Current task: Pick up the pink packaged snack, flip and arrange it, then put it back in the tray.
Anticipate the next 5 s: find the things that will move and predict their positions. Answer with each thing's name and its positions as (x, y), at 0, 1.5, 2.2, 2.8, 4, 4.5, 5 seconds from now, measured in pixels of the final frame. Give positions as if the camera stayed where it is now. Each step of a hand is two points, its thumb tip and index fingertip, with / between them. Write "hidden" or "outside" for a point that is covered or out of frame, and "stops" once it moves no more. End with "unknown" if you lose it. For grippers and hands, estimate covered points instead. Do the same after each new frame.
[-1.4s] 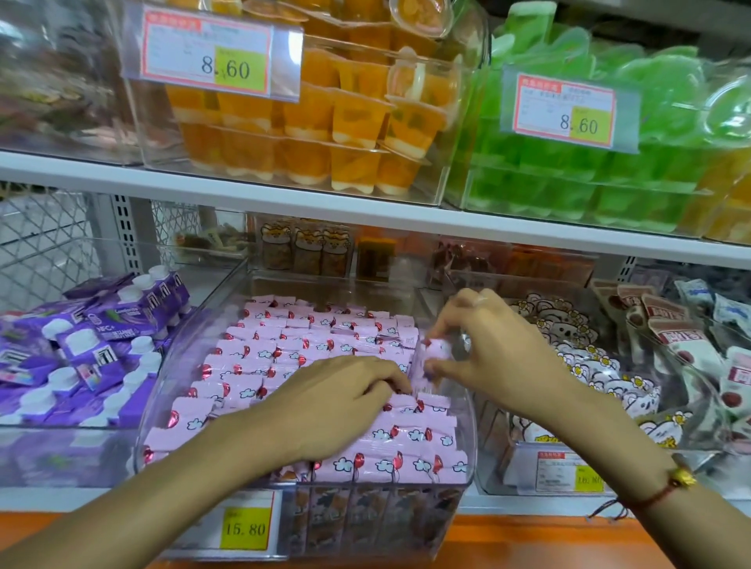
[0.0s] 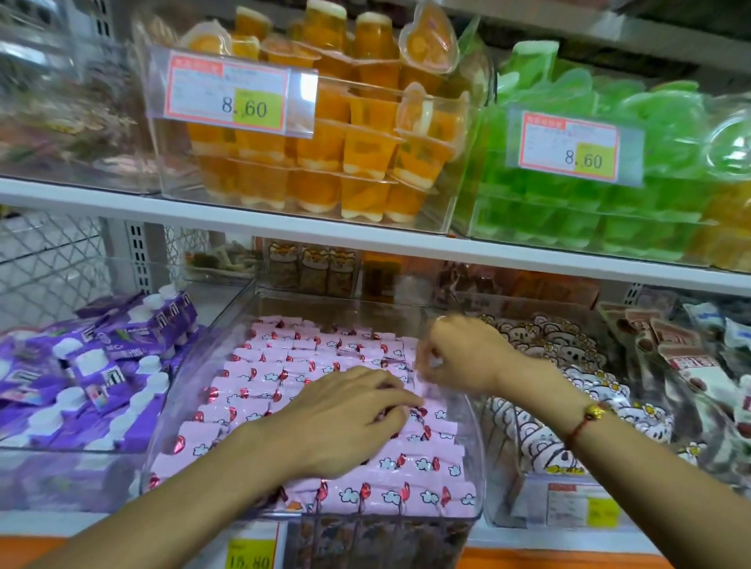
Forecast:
pink packaged snack: hidden (464, 316) (444, 338) (434, 375) hidden hidden hidden
pink packaged snack: hidden hidden hidden hidden (417, 363) (451, 327) (406, 305)
left hand: (412, 402)/(428, 391) (448, 379)/(443, 343) (407, 397)/(413, 375) (417, 401)/(434, 374) (408, 408)/(427, 394) (427, 363)/(408, 340) (399, 324)/(409, 301)
right hand: (418, 361)/(413, 364) (455, 332)/(451, 324) (428, 343)/(447, 311) (429, 360)/(418, 351) (417, 343)/(420, 350) (496, 288)/(489, 294) (473, 302)/(470, 288)

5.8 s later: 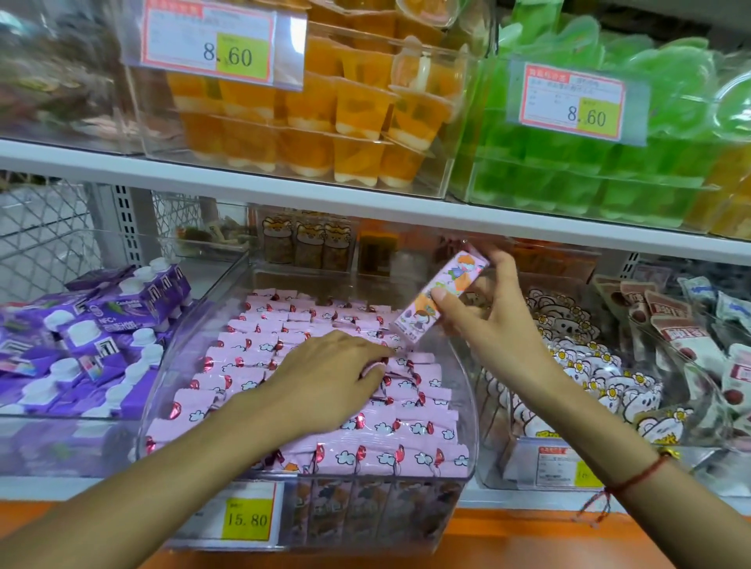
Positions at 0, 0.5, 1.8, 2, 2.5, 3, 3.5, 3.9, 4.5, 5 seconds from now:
pink packaged snack: (441, 293) (424, 331) hidden hidden hidden hidden hidden hidden hidden hidden
pink packaged snack: hidden hidden hidden hidden (411, 329) (405, 293) (424, 293) (414, 301) (413, 304) (410, 323)
left hand: (385, 357)/(398, 342) (386, 358)/(399, 337) (415, 329)/(411, 325) (416, 326)/(410, 322) (417, 329)/(413, 324) (397, 256)/(399, 256) (401, 305)/(413, 262) (404, 301)/(406, 293) (379, 332)/(384, 319) (391, 330)/(410, 309)
right hand: (436, 292)/(466, 251) (414, 332)/(420, 315) (445, 319)/(444, 321) (475, 325)/(480, 308) (473, 310)/(469, 302) (404, 297)/(408, 284) (424, 271)/(412, 288) (429, 283)/(425, 260) (409, 297)/(413, 277) (420, 316)/(403, 307)

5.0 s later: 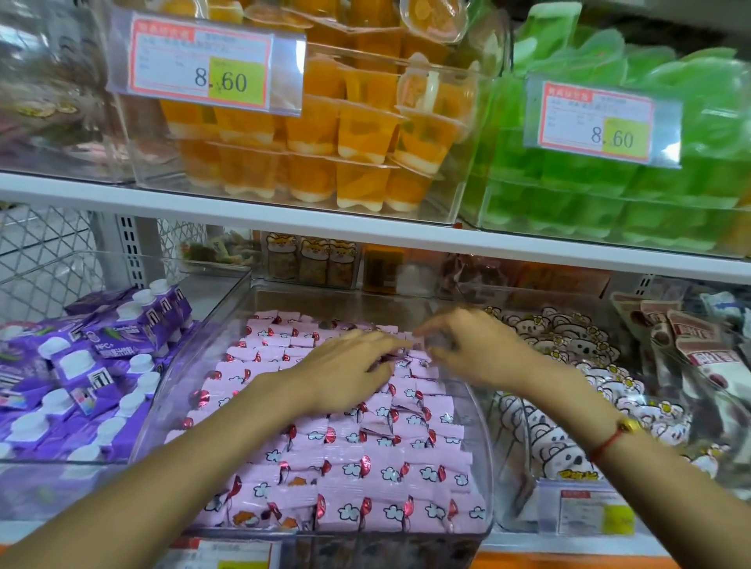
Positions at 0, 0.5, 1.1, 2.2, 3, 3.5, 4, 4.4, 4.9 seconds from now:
pink packaged snack: hidden hidden (417, 344) (438, 334) (450, 299) (407, 341) hidden hidden hidden
left hand: (397, 357)/(417, 333) (407, 336)/(417, 340) (424, 333)/(417, 334) (408, 307)/(407, 288) (404, 350)/(416, 345) (386, 335)/(403, 330) (406, 347)/(420, 342) (406, 325)/(410, 325) (395, 308)/(396, 305)
right hand: (428, 341)/(409, 330) (456, 353)/(440, 351) (455, 357)/(447, 358) (459, 311)/(432, 330) (453, 298)/(478, 286) (414, 339)/(410, 337) (449, 344)/(427, 345) (451, 345)/(437, 350) (448, 345)/(439, 338)

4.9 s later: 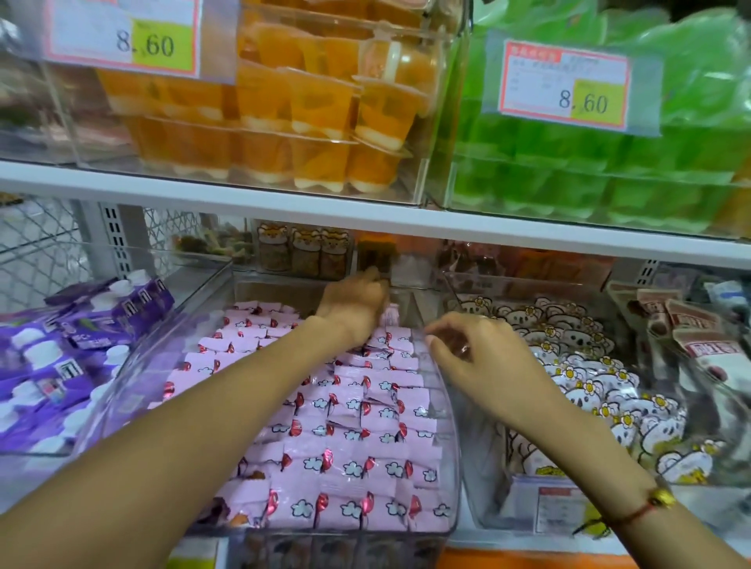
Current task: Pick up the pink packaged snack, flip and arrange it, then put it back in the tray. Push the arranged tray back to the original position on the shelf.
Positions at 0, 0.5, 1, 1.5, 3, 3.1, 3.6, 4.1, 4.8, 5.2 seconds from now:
clear plastic tray of pink snacks: (296, 428) (296, 428) (296, 428) (296, 428) (296, 428) (296, 428) (297, 437) (322, 438) (315, 385) (316, 402)
pink packaged snack: (388, 316) (348, 284) (394, 310) (438, 298) hidden hidden hidden hidden hidden hidden
left hand: (379, 298)/(381, 296) (306, 262)/(316, 264) (375, 312)/(370, 269) (390, 320)/(377, 290) (394, 336)/(389, 342) (394, 334)/(392, 338) (228, 319)/(242, 271) (177, 359)/(183, 339) (189, 310)/(190, 330) (194, 333)/(206, 328)
right hand: (426, 335)/(419, 329) (401, 320)/(414, 285) (396, 315)/(393, 310) (440, 296)/(450, 291) (428, 333)/(414, 317) (427, 333)/(413, 317) (412, 364)/(406, 347) (447, 388)/(444, 361) (437, 326)/(448, 335) (382, 336)/(407, 306)

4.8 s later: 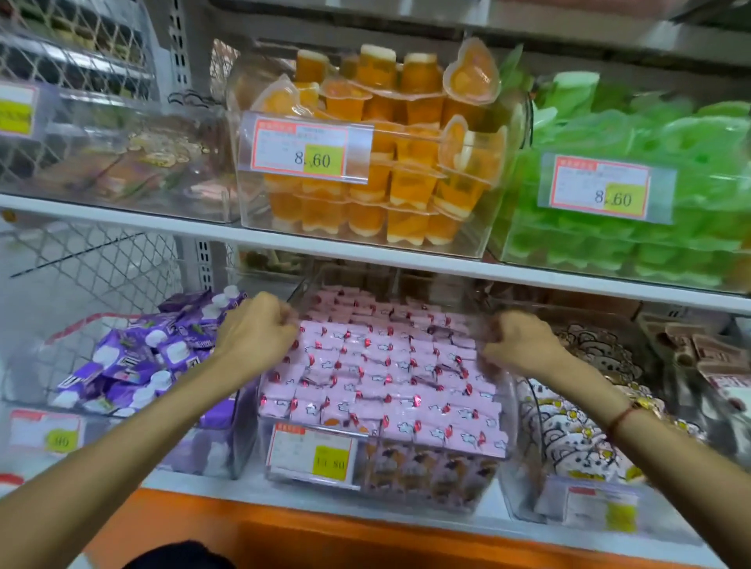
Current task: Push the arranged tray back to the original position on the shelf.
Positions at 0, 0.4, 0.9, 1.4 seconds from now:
clear plastic tray of pink snacks: (381, 389) (383, 402) stops
left hand: (287, 324)/(291, 341) (289, 342)/(294, 337) (293, 348)/(300, 349) (291, 372)/(298, 350)
right hand: (483, 347)/(491, 355) (442, 355)/(460, 330) (432, 460)/(424, 413) (431, 473)/(421, 428)

